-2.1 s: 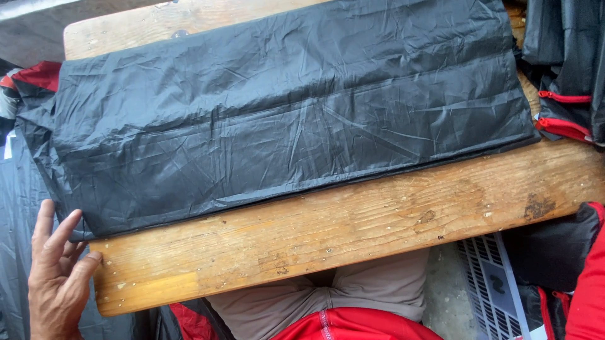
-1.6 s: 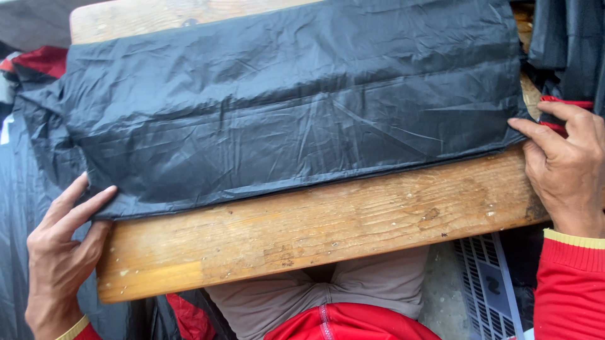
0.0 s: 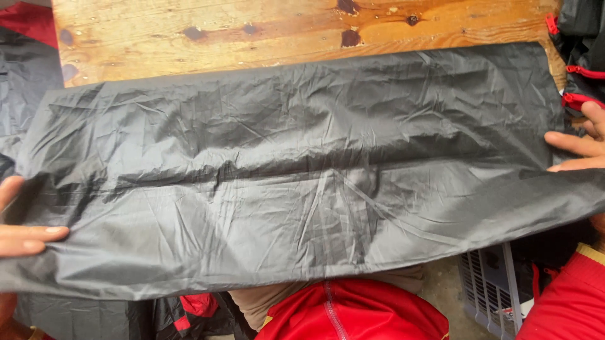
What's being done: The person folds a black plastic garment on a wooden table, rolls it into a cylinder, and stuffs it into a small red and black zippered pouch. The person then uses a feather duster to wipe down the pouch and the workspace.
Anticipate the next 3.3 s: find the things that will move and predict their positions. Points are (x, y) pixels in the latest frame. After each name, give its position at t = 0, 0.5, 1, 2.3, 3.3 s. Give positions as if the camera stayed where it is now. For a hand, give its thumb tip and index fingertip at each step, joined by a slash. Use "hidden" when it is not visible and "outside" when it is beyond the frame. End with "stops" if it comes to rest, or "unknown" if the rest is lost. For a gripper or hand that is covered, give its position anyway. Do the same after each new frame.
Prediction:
black plastic garment: (302, 175) (305, 141) (309, 141) (288, 138) (281, 102)
right hand: outside/(583, 107) (538, 120)/(535, 116) (505, 104)/(520, 68) (513, 83)/(495, 71) unknown

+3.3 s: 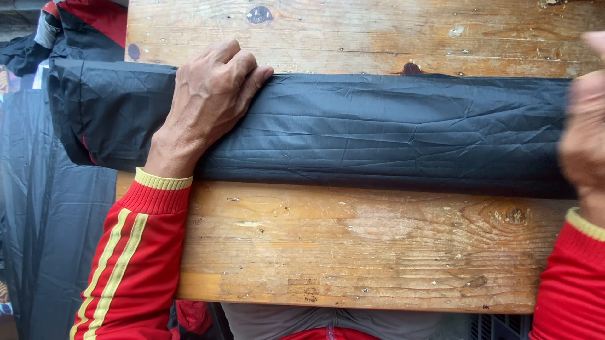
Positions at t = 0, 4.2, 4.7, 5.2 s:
black plastic garment: (321, 129) (339, 124) stops
left hand: (270, 65)/(239, 77) (176, 69)/(170, 40) (208, 70)/(170, 15) (308, 163)/(302, 90)

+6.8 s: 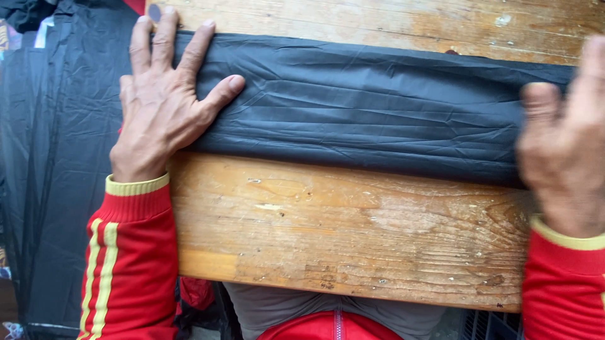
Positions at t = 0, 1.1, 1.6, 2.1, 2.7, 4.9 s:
black plastic garment: (359, 107) (359, 107) (359, 107) (387, 115) (393, 112) (363, 88)
left hand: (239, 83)/(212, 24) (238, 80)/(211, 22) (225, 72)/(207, 22) (222, 85)/(222, 22) (191, 88)/(183, 59) (372, 157)/(407, 125)

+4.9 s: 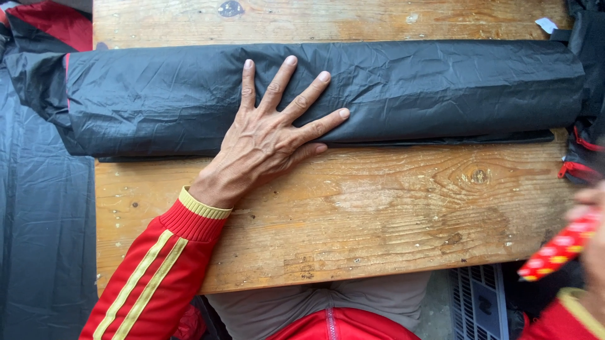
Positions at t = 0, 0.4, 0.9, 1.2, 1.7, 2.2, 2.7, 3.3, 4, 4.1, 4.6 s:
feather duster with red floral handle: (572, 241) (376, 134) (558, 148) (538, 163) (199, 142) (197, 131) (311, 63) (374, 76) (374, 80) (373, 82) (307, 124)
left hand: (326, 146)/(347, 112) (326, 145)/(343, 120) (329, 151)/(352, 116) (317, 139)/(346, 113) (332, 150)/(344, 120) (331, 147)/(348, 117) (340, 160)/(340, 113) (44, 75)/(51, 80) (156, 49)/(113, 24) (274, 89)/(243, 35) (298, 127)/(296, 91)
right hand: (584, 186)/(553, 201) (411, 205)/(399, 167) (559, 190)/(558, 162) (537, 198)/(532, 218) (260, 189)/(234, 152) (249, 195)/(227, 149) (344, 117)/(343, 79) (391, 107)/(392, 81) (387, 106)/(385, 80) (387, 106)/(385, 77) (336, 172)/(323, 136)

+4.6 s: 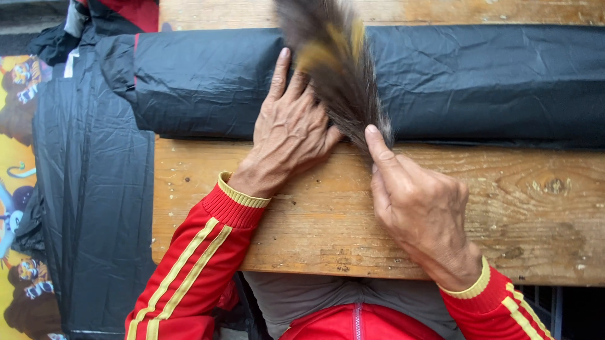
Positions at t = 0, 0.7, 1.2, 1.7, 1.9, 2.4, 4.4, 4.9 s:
black plastic garment: (378, 85) (378, 85) (378, 85) (378, 85) (378, 85) (371, 85) (352, 111) (298, 51)
feather duster with red floral handle: (357, 113) (541, 119) hidden hidden hidden outside hidden hidden
left hand: (347, 116)/(348, 77) (359, 119)/(353, 60) (360, 118)/(356, 57) (366, 151)/(385, 93) (359, 140)/(388, 105) (351, 138)/(382, 112) (380, 169)/(375, 100) (357, 200)/(334, 131)
right hand: (383, 167)/(373, 128) (552, 185)/(554, 149) unknown

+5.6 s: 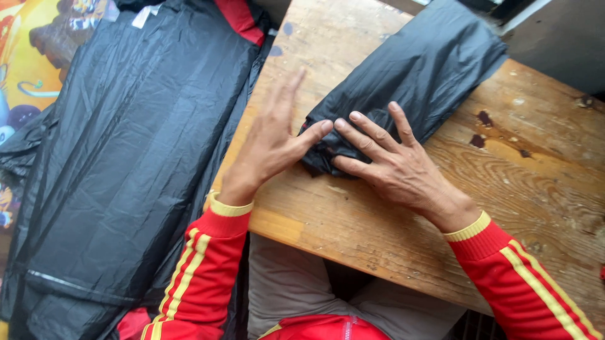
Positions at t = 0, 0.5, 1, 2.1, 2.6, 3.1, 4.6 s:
black plastic garment: (406, 85) (468, 135) (471, 145) (461, 176) (461, 176) (457, 169) (471, 214)
left hand: (328, 127)/(309, 77) (408, 224)/(412, 207) (484, 72)/(488, 36) (494, 135)/(507, 102) (429, 71)/(440, 54) (409, 72)/(413, 67) (428, 253)/(444, 241)
right hand: (365, 162)/(336, 160) (418, 243)/(439, 185) (399, 228)/(426, 187) (465, 307)/(477, 249) (412, 305)/(427, 226) (410, 293)/(424, 224) (488, 288)/(468, 262)

